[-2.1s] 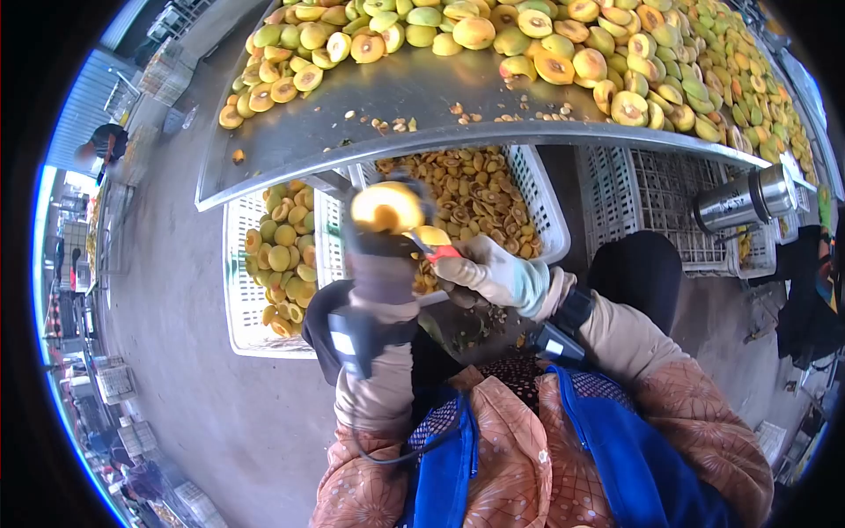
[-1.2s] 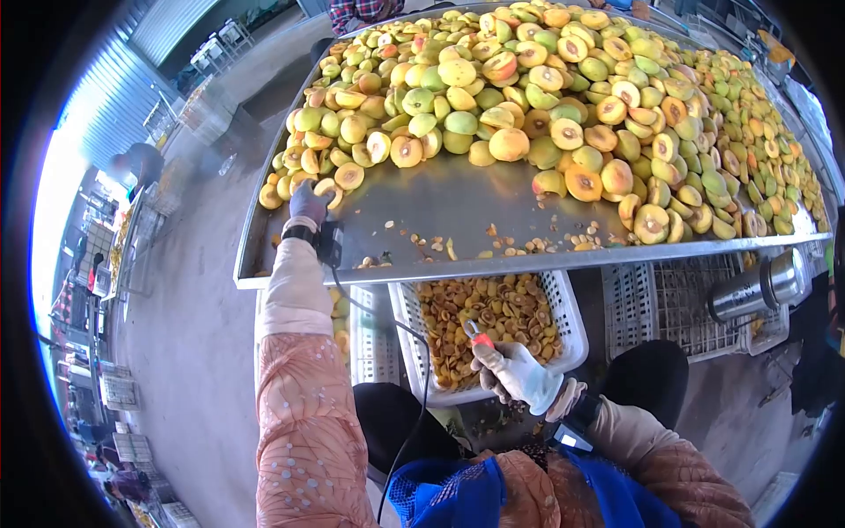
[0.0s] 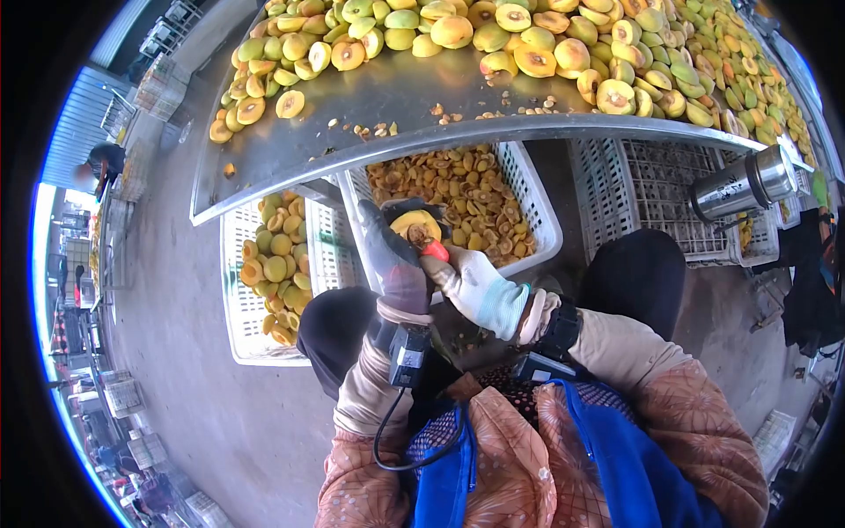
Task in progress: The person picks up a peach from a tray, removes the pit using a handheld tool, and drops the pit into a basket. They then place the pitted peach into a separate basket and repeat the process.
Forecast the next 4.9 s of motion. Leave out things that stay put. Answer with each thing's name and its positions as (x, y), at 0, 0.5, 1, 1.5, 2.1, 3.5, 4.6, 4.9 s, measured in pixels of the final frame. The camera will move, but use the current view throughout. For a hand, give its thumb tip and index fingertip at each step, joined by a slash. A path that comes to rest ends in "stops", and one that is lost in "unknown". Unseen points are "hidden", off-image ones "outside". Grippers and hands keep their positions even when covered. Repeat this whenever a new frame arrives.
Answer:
red-handled pitting tool: (433, 248) (429, 262) (441, 210) (441, 200) (439, 238) (451, 186) (445, 234) (440, 238)
yellow peach half: (289, 104) (289, 104) (289, 104) (303, 82) (416, 226) hidden hidden hidden
left hand: (368, 210)/(414, 208) (374, 196)/(423, 195) (236, 165)/(222, 162) (308, 80)/(305, 79) (367, 201)/(415, 188) (303, 65)/(292, 47) (414, 209)/(423, 194) (390, 205)/(404, 194)
right hand: (425, 259)/(429, 265) (441, 244)/(448, 296) (447, 205)/(443, 253) (441, 204)/(439, 241) (430, 252)/(438, 254) (458, 180)/(449, 225) (436, 248)/(447, 258) (429, 249)/(442, 245)

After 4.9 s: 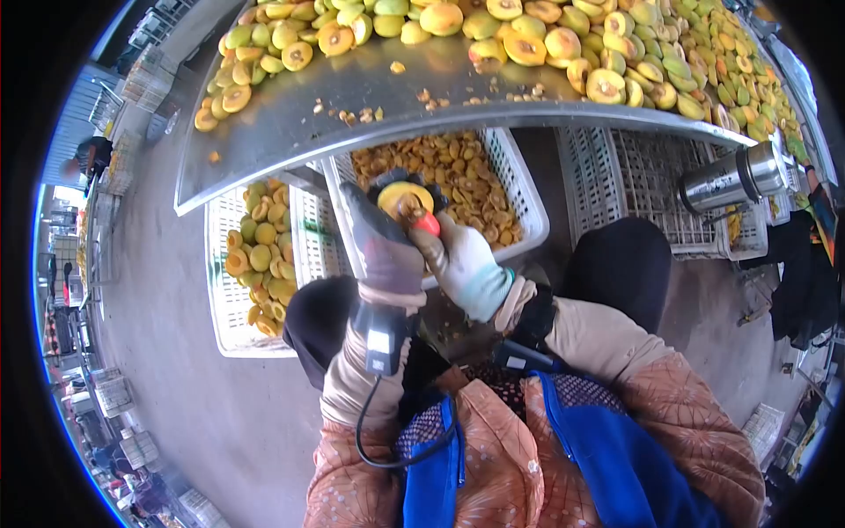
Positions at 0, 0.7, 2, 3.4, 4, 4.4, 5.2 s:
red-handled pitting tool: (425, 223) (396, 235) (445, 181) (418, 206) (405, 215) (407, 227) (447, 181)
yellow peach half: (404, 203) (384, 216) hidden hidden hidden hidden hidden
yellow peach half: (297, 55) (297, 55) (303, 53) (387, 198) (388, 198) (400, 198) hidden
left hand: (374, 190)/(389, 179) (331, 194)/(379, 193) (305, 52)/(286, 50) (344, 179)/(372, 164) (341, 186)/(374, 170) (349, 177)/(390, 174) (257, 98)/(272, 77)
right hand: (414, 234)/(427, 231) (394, 239)/(402, 262) (440, 193)/(461, 190) (408, 219)/(426, 224) (394, 222)/(408, 243) (418, 215)/(426, 265) (444, 178)/(437, 227)

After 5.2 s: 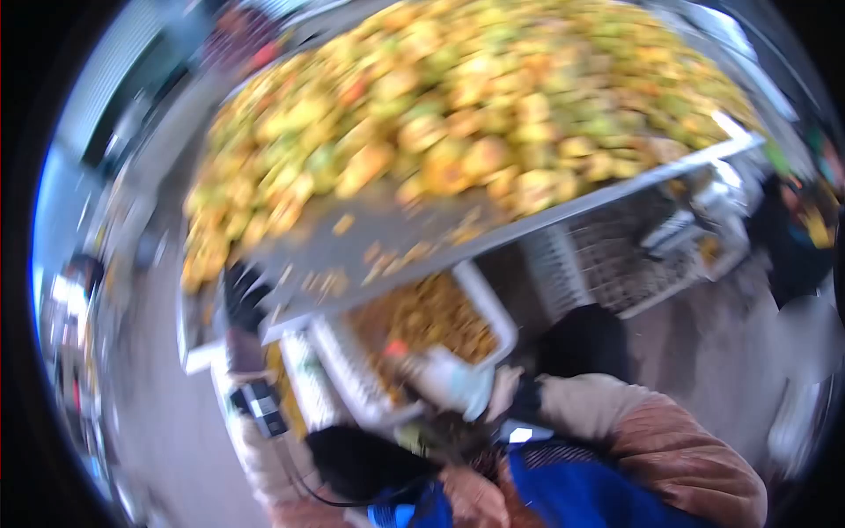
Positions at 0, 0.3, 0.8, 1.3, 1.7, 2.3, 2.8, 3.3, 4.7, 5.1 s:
red-handled pitting tool: (396, 350) (404, 348) (418, 346) (381, 365) (364, 375) (362, 381) (369, 411) (400, 367) (377, 369) (370, 374)
orange peach half: hidden hidden (291, 303) (361, 351) (364, 348) (365, 348) (373, 353) hidden hidden hidden
yellow peach half: (252, 231) (252, 231) (252, 231) (252, 231) (252, 231) (252, 231) (252, 231) (252, 231) (345, 370) (356, 355)
left hand: (230, 298)/(237, 267) (275, 197)/(264, 178) (313, 321)/(295, 291) (343, 360)/(343, 337) (307, 353)/(339, 339) (320, 353)/(337, 341) (305, 363)/(340, 351) (212, 366)/(236, 333) (335, 358)/(326, 334) (313, 351)/(336, 332)
right hand: (391, 352)/(398, 384) (394, 317)/(392, 351) (422, 365)/(423, 363) (373, 384)/(393, 374) (355, 389)/(375, 386) (357, 387)/(392, 408) (371, 392)/(392, 431) (397, 382)/(419, 374) (370, 388)/(386, 378) (361, 385)/(372, 382)

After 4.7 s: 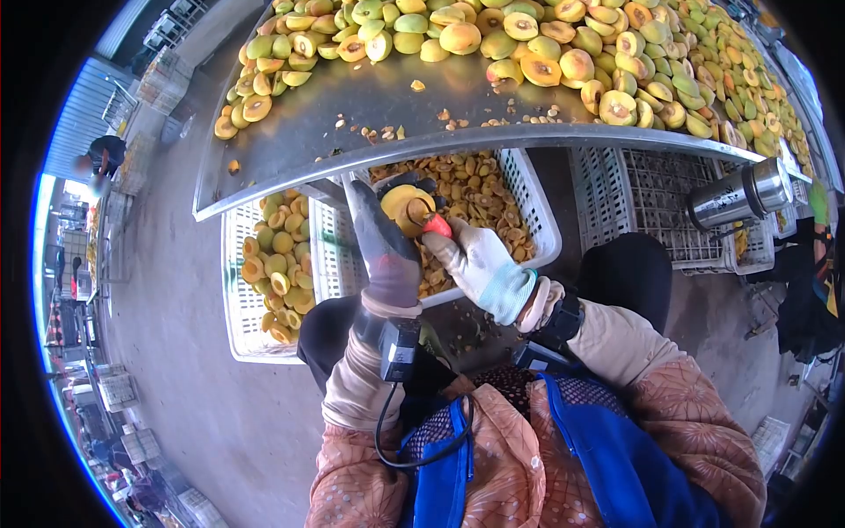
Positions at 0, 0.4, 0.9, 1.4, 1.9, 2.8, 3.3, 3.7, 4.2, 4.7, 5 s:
red-handled pitting tool: (436, 224) (426, 228) (446, 217) (468, 178) (485, 171) (432, 234) (418, 245) (423, 242) (443, 227) (469, 206) (445, 213)
yellow peach half: (407, 209) (410, 209) (335, 215) hidden hidden hidden hidden hidden hidden hidden hidden
yellow peach half: (353, 49) (353, 49) (353, 49) (349, 41) (363, 81) (408, 220) (406, 229) (327, 226) hidden hidden hidden
orange peach half: hidden hidden hidden hidden (352, 48) (352, 48) (352, 48) (352, 48) (352, 48) (339, 66) (377, 191)
left hand: (397, 195)/(388, 173) (360, 196)/(389, 185) (268, 204)/(324, 185) (355, 45)/(339, 24) (360, 65)/(371, 60) (333, 206)/(385, 189) (352, 177)/(397, 204) (268, 198)/(319, 200) (338, 52)/(332, 47) (339, 65)/(346, 63) (336, 175)/(370, 163)
right hand: (426, 241)/(439, 241) (418, 232)/(421, 243) (456, 214)/(466, 262) (467, 183)/(465, 196) (483, 181)/(480, 187) (424, 243)/(436, 247) (411, 254)/(432, 273) (431, 240)/(437, 277) (442, 234)/(463, 232) (467, 216)/(485, 214) (438, 228)/(452, 231)

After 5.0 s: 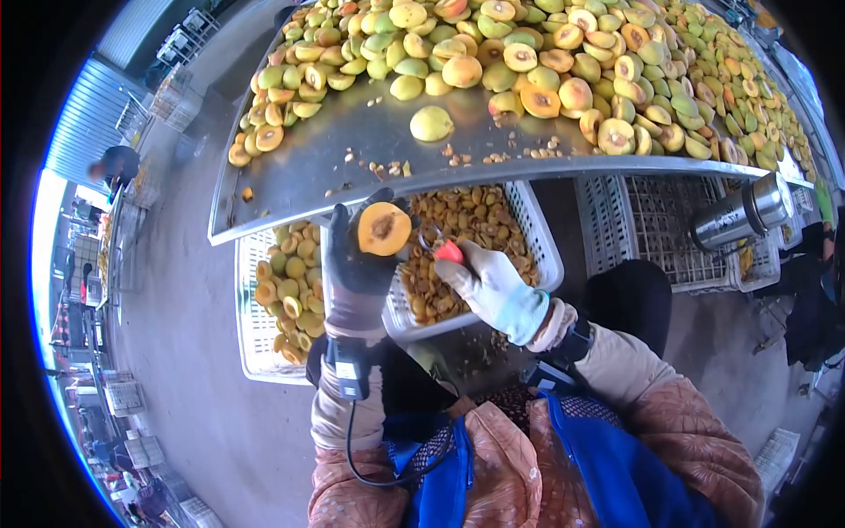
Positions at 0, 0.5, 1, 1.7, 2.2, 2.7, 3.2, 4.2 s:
red-handled pitting tool: (446, 251) (431, 268) (425, 265) (421, 274) (442, 269) (491, 210) (456, 263) (449, 267)
orange peach half: (383, 228) (402, 261) (405, 252) (413, 256) (285, 288) hidden hidden hidden
yellow-green peach half: (430, 124) (430, 124) (430, 124) (430, 124) (430, 124) (441, 123) (405, 239) (426, 247)
left hand: (345, 214)/(376, 201) (343, 251)/(392, 228) (358, 241)/(394, 225) (370, 233)/(407, 231) (271, 290)/(293, 248) (446, 134)/(442, 97) (412, 247)/(412, 222) (433, 255)/(412, 223)
right hand: (439, 266)/(454, 267) (422, 286)/(433, 280) (413, 275)/(425, 279) (419, 278)/(441, 311) (450, 256)/(444, 294) (490, 210)/(477, 249) (452, 278)/(455, 275) (442, 280)/(457, 278)

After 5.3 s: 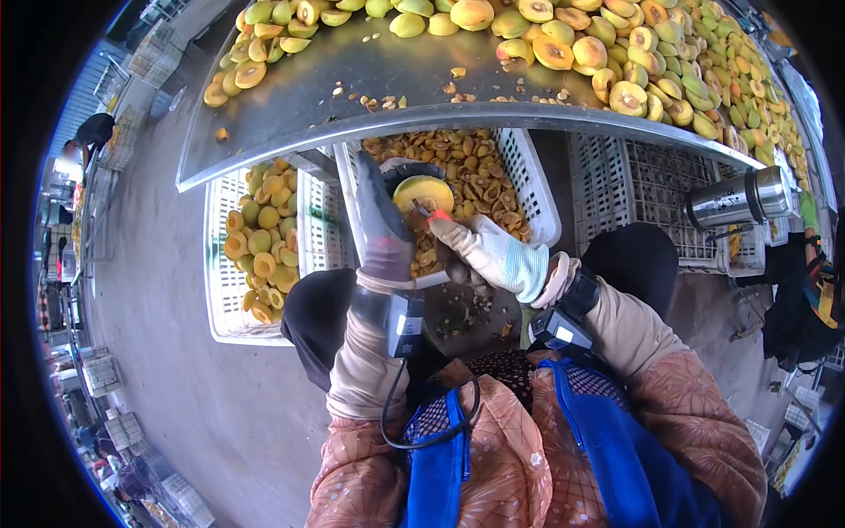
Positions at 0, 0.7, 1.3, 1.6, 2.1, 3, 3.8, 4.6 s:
red-handled pitting tool: (437, 216) (435, 251) (460, 219) (474, 211) (500, 181) (468, 212) (459, 212) (444, 236)
yellow-green peach half: (422, 198) (431, 222) hidden hidden hidden hidden hidden hidden
yellow-green peach half: (408, 24) (408, 24) (408, 24) (409, 19) (394, 64) (442, 188) (438, 186) (431, 203)
left hand: (356, 159)/(423, 166) (368, 158)/(417, 200) (320, 54)/(317, 49) (429, 36)/(429, 10) (384, 58)/(392, 45) (425, 172)/(445, 164) (415, 172)/(434, 162) (391, 163)/(431, 182)
right hand: (439, 217)/(459, 271) (444, 239)/(454, 284) (461, 234)/(479, 226) (472, 218)/(492, 214) (493, 197)/(505, 199) (456, 227)/(468, 226) (455, 219)/(452, 241) (440, 247)/(450, 278)

